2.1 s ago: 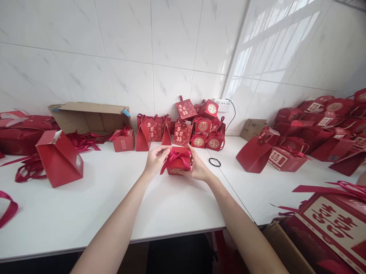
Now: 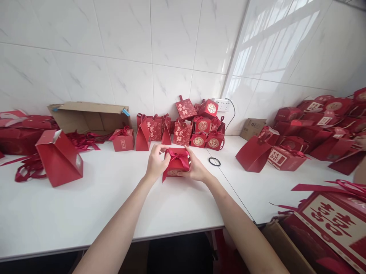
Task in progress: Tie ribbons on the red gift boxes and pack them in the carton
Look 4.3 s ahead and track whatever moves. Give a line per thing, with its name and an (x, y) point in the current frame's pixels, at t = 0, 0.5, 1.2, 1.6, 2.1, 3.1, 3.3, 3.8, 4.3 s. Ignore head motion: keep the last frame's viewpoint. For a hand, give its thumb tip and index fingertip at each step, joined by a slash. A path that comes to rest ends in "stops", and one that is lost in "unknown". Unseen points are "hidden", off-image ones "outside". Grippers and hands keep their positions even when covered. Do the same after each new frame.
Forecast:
right hand: (177, 174)/(184, 144) (177, 174)/(184, 144) (177, 175)/(184, 145) (177, 173)/(185, 143) (177, 173)/(186, 143) (196, 149)/(190, 149) (198, 147)/(193, 154) (186, 154)/(193, 157) (188, 153)/(195, 158)

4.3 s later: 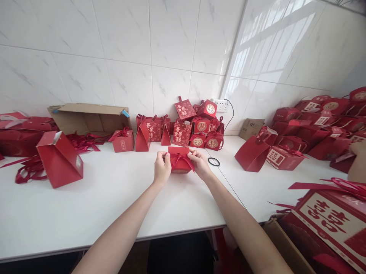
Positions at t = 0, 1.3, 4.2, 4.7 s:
right hand: (188, 154)/(194, 159) (178, 172)/(184, 147) unknown

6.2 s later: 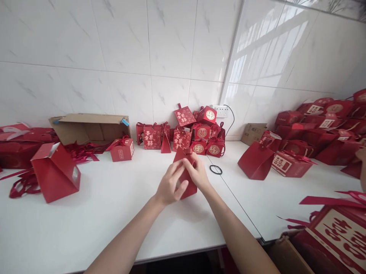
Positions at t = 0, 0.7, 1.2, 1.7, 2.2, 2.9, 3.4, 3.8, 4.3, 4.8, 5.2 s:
red tapered window box with loop handle: (186, 175) (176, 183) (175, 184) (176, 183) (177, 186) stops
left hand: (184, 178)/(188, 164) (172, 161)/(172, 155) (173, 162)/(175, 160) (176, 162)/(173, 160) (176, 162)/(176, 163) (176, 162)/(180, 158) (170, 166)/(179, 155) (171, 166)/(179, 156) (173, 163)/(179, 155) stops
right hand: (184, 159)/(182, 159) (181, 160)/(182, 162) (180, 163)/(182, 167) (181, 160)/(180, 166) (181, 163)/(181, 166) (181, 164)/(181, 165) (182, 167)/(180, 168) (182, 166)/(181, 169) (182, 165)/(180, 163) stops

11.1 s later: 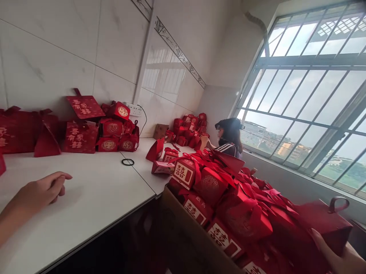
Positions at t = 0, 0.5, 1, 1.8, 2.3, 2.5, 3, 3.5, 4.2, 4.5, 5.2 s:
red gift box with pink wedding picture and gold handle: (163, 167) (163, 167) (163, 167) (134, 166) (63, 170) (68, 172) (58, 188) (58, 189) (60, 192) stops

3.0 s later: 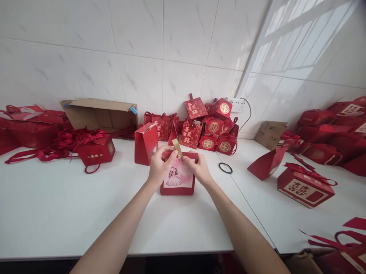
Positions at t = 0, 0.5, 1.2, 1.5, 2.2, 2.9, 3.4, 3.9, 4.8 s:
red tapered window box with flat top: (146, 144) (146, 144) (146, 144) (146, 144) (146, 144) (150, 140) (185, 144) (261, 137) (266, 147)
left hand: (176, 150)/(174, 151) (177, 156)/(181, 152) (179, 159)/(184, 149) (178, 158)/(184, 148) (177, 158)/(183, 149) (153, 150)/(144, 145) (173, 159)/(172, 160) (176, 162)/(172, 164) (175, 164)/(171, 166)
right hand: (182, 156)/(183, 160) (188, 158)/(188, 155) (187, 158)/(187, 160) (187, 158)/(187, 160) (187, 158)/(187, 160) (201, 152)/(196, 144) (188, 161)/(195, 150) (248, 143)/(267, 151) (235, 154)/(239, 153)

